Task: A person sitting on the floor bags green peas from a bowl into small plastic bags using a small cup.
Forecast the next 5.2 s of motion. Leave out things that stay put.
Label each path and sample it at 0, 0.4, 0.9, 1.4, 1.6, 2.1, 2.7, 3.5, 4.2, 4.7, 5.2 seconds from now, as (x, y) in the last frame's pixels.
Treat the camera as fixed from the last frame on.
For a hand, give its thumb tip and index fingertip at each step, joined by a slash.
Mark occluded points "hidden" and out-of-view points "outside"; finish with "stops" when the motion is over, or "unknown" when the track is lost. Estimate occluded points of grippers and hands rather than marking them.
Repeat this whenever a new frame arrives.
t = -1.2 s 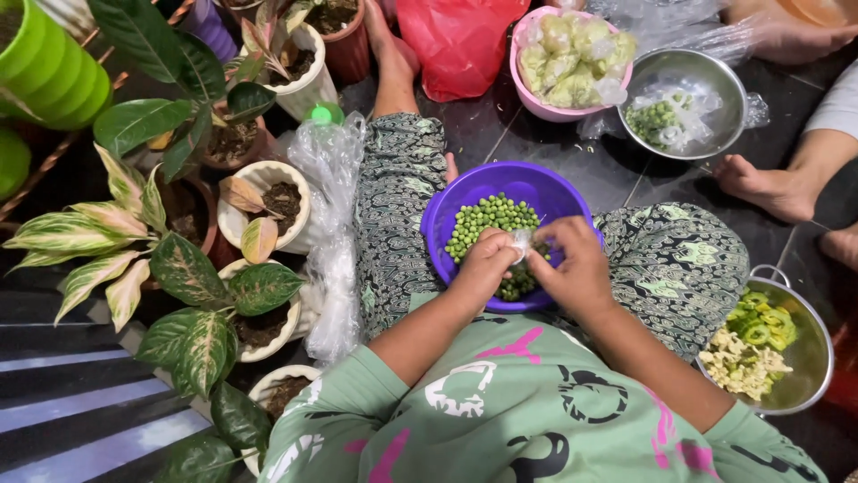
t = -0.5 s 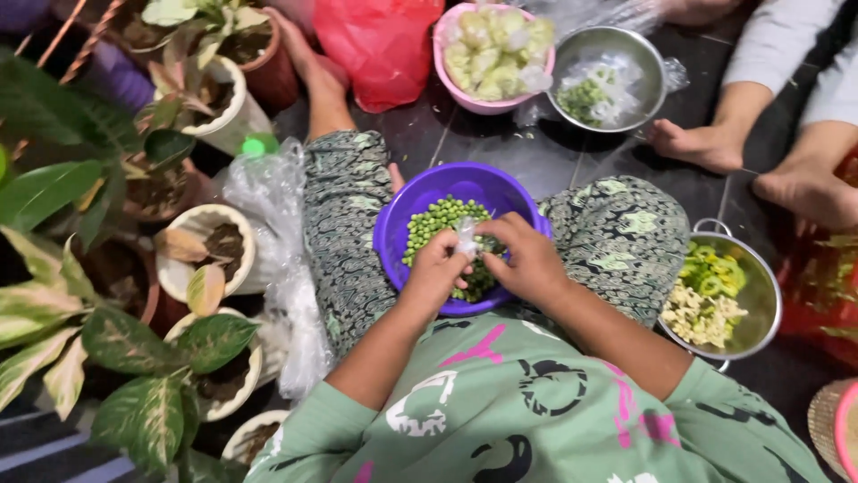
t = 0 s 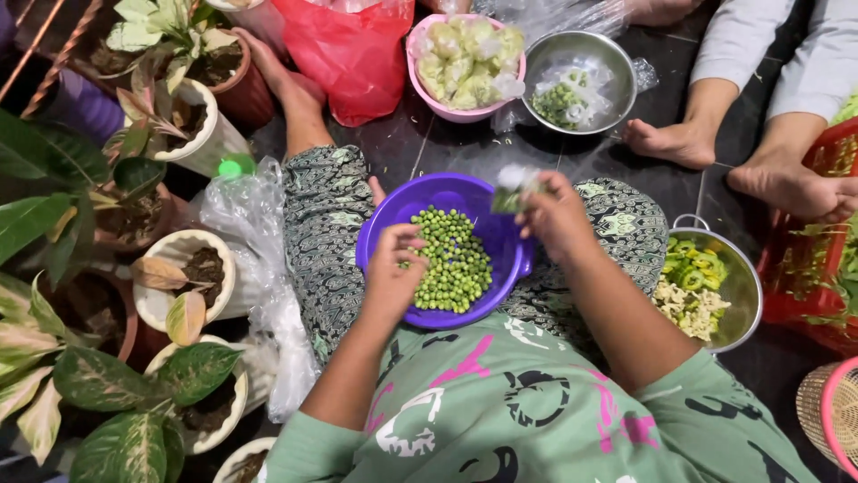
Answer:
small filled bag of peas: (512, 190) (553, 103) stops
empty clear plastic bag: hidden hidden hidden hidden (502, 124) (509, 129) (441, 182) (477, 188) (493, 198) (448, 243) (441, 234)
left hand: (425, 263)/(418, 228) (346, 279)/(342, 274) (359, 275)/(356, 269) (362, 272)/(358, 268) (365, 274)/(361, 270) (373, 270)/(370, 266) (375, 250)/(399, 246) (450, 256)/(438, 251) (434, 252)/(416, 240) (442, 241)/(435, 247) (461, 346)/(391, 241)
right hand: (523, 199)/(528, 182) (588, 115)/(610, 107) (542, 151)/(541, 150) (509, 166)/(507, 151) (503, 163)/(503, 148) (500, 160)/(506, 152) (481, 249)/(456, 232) (466, 226)/(480, 229) (488, 217)/(513, 236) (463, 245)/(471, 241) (461, 241)/(473, 225)

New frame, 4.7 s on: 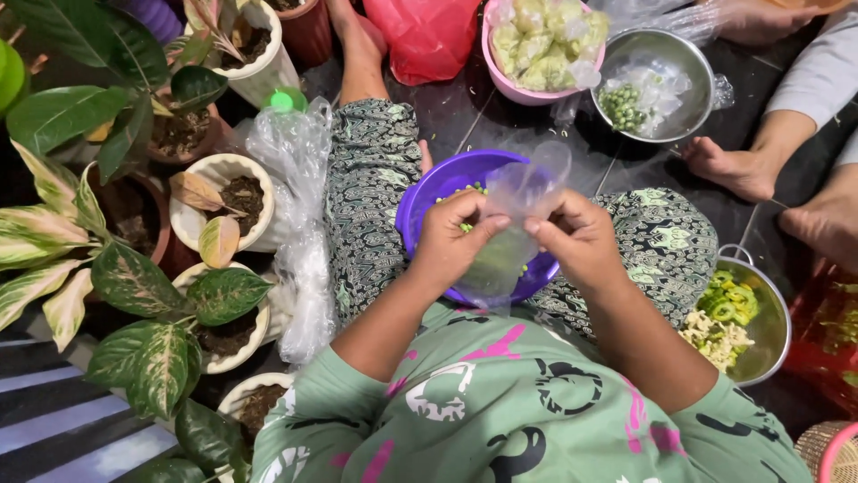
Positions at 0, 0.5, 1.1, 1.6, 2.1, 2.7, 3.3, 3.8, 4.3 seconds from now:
empty clear plastic bag: (512, 221) (518, 209) (493, 192) (480, 191) (454, 218) (498, 239) (505, 244) (476, 228) (478, 213)
left hand: (507, 217)/(497, 222) (537, 322)/(489, 201) (465, 247)/(476, 244) (476, 249)/(478, 237) (479, 246)/(485, 253) (476, 248)/(477, 262) (480, 253)/(486, 261) (457, 232)/(464, 239) (497, 271)/(475, 218)
right hand: (523, 227)/(530, 225) (534, 220)/(550, 207) (514, 234)/(509, 214) (517, 249)/(512, 242) (516, 251)/(501, 244) (517, 284)/(520, 293) (528, 253)/(515, 255) (492, 272)/(503, 245) (517, 238)/(524, 255)

